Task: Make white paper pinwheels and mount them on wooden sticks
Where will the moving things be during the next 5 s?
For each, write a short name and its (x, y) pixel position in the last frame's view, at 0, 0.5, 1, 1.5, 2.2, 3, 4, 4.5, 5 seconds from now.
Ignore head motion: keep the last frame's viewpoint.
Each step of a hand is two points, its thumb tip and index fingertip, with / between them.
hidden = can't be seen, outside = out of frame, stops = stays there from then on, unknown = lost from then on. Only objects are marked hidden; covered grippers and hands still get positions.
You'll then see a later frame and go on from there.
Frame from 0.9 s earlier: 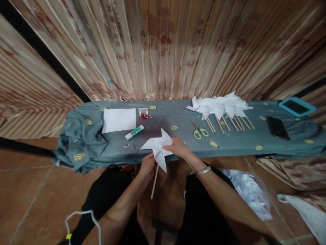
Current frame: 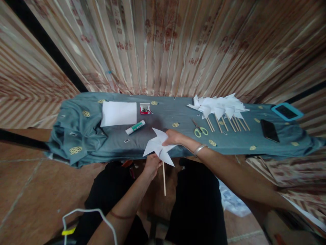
white paper pinwheel on a wooden stick: (161, 147) (163, 145) (163, 145) (163, 146) (163, 145) (172, 110) (177, 111) (174, 109) (181, 105)
left hand: (164, 150)/(164, 152) (168, 153)/(165, 156) (167, 152)/(165, 156) (166, 150)/(165, 152) (167, 150)/(166, 153) (177, 118)/(174, 121) (178, 131)/(178, 130) (178, 129)/(175, 129) (181, 132)/(177, 131)
right hand: (163, 146)/(165, 143) (164, 145)/(165, 141) (165, 145)/(165, 142) (165, 145)/(166, 143) (165, 144)/(166, 142) (172, 137)/(171, 135) (177, 136)/(176, 136) (171, 143)/(170, 146) (192, 129)/(188, 128)

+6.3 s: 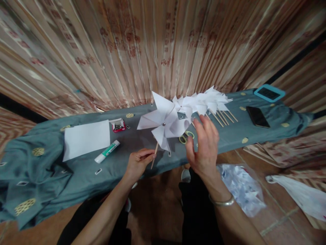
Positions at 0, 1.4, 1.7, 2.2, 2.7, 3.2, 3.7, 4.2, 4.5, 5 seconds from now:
right hand: (190, 140)/(191, 121) (172, 150)/(162, 144) (184, 142)/(176, 138) (176, 145)/(167, 137) (195, 136)/(193, 119) (176, 155)/(163, 149) (193, 141)/(188, 121) (172, 158)/(160, 158) (192, 140)/(189, 123) (170, 159)/(156, 156)

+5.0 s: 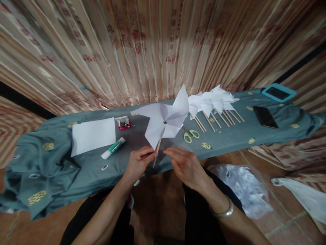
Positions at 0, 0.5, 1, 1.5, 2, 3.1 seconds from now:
white paper pinwheel on a wooden stick: (165, 123) (170, 126) (167, 124) (163, 121) (155, 112) (179, 107)
left hand: (159, 154)/(159, 152) (162, 158)/(161, 155) (161, 156)/(160, 153) (159, 153)/(158, 151) (160, 147)/(157, 144) (159, 147)/(158, 139)
right hand: (176, 157)/(162, 153) (193, 139)/(190, 121) (190, 140)/(183, 134) (177, 154)/(165, 150) (157, 162)/(158, 163) (191, 131)/(193, 135)

